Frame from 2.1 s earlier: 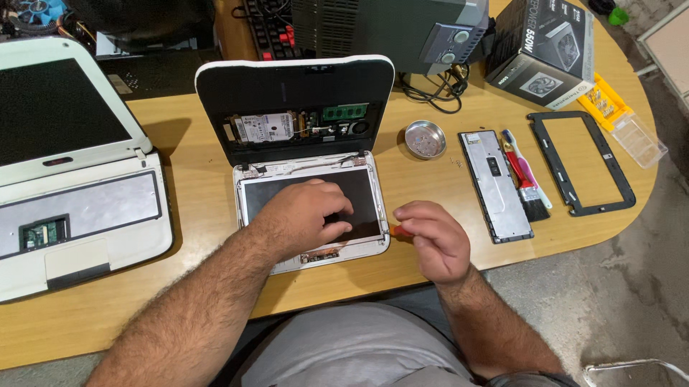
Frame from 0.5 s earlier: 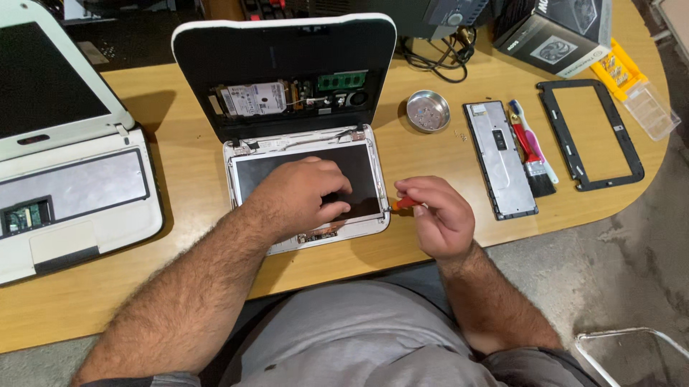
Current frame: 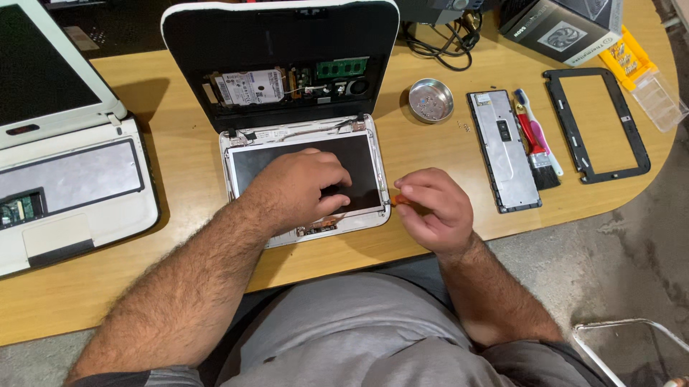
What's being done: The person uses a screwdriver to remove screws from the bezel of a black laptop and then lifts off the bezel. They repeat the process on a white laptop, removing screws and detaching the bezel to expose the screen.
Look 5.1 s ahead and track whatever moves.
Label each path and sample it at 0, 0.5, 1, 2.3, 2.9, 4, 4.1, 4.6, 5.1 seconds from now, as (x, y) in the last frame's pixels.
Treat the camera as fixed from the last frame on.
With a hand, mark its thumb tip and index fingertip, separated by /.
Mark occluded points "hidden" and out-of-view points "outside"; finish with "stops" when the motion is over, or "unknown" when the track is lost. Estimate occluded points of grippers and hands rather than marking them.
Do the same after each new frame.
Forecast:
red and orange screwdriver: (401, 199) (411, 194) (410, 196) hidden hidden (474, 131) (473, 130) (488, 139) (469, 153)
left hand: (344, 200)/(344, 186) (346, 202)/(349, 187) (369, 213)/(372, 202) (375, 214)/(374, 215) (373, 208)/(373, 207) (365, 205)/(367, 195) (365, 206)/(368, 195) (364, 205)/(366, 193) (283, 170)/(287, 139)
right hand: (397, 203)/(401, 189) (418, 197)/(427, 184) (417, 201)/(432, 191) (380, 209)/(378, 212) (379, 199)/(380, 203) (466, 133)/(468, 131) (467, 131)/(468, 130) (476, 136)/(475, 132) (455, 148)/(450, 138)

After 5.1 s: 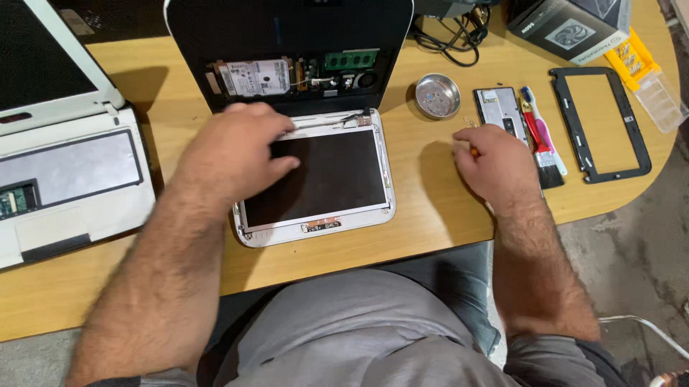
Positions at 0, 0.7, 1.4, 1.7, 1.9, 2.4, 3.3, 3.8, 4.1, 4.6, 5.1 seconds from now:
red and orange screwdriver: (474, 152) hidden hidden hidden hidden hidden hidden (409, 136) hidden hidden hidden
laptop LCD screen panel: (312, 177) (312, 177) (308, 176) (309, 172) (309, 169) (309, 160) (308, 153) (314, 111) (306, 116) stops
left hand: (287, 166)/(292, 134) (282, 169)/(278, 136) (295, 169)/(292, 137) (297, 167)/(294, 138) (298, 167)/(292, 137) (295, 151)/(289, 139) (180, 80)/(269, 95) (284, 141)/(292, 96) (292, 127)/(296, 119) (291, 124)/(295, 107) (299, 133)/(296, 111)
right hand: (460, 146)/(455, 136) (330, 219)/(330, 204) (343, 218)/(330, 207) (340, 211)/(327, 207) (323, 214)/(325, 213) (323, 192)/(324, 201) (358, 158)/(349, 157) (386, 117)/(380, 115) (376, 127)/(368, 124) (369, 134)/(362, 127) (383, 129)/(376, 124)

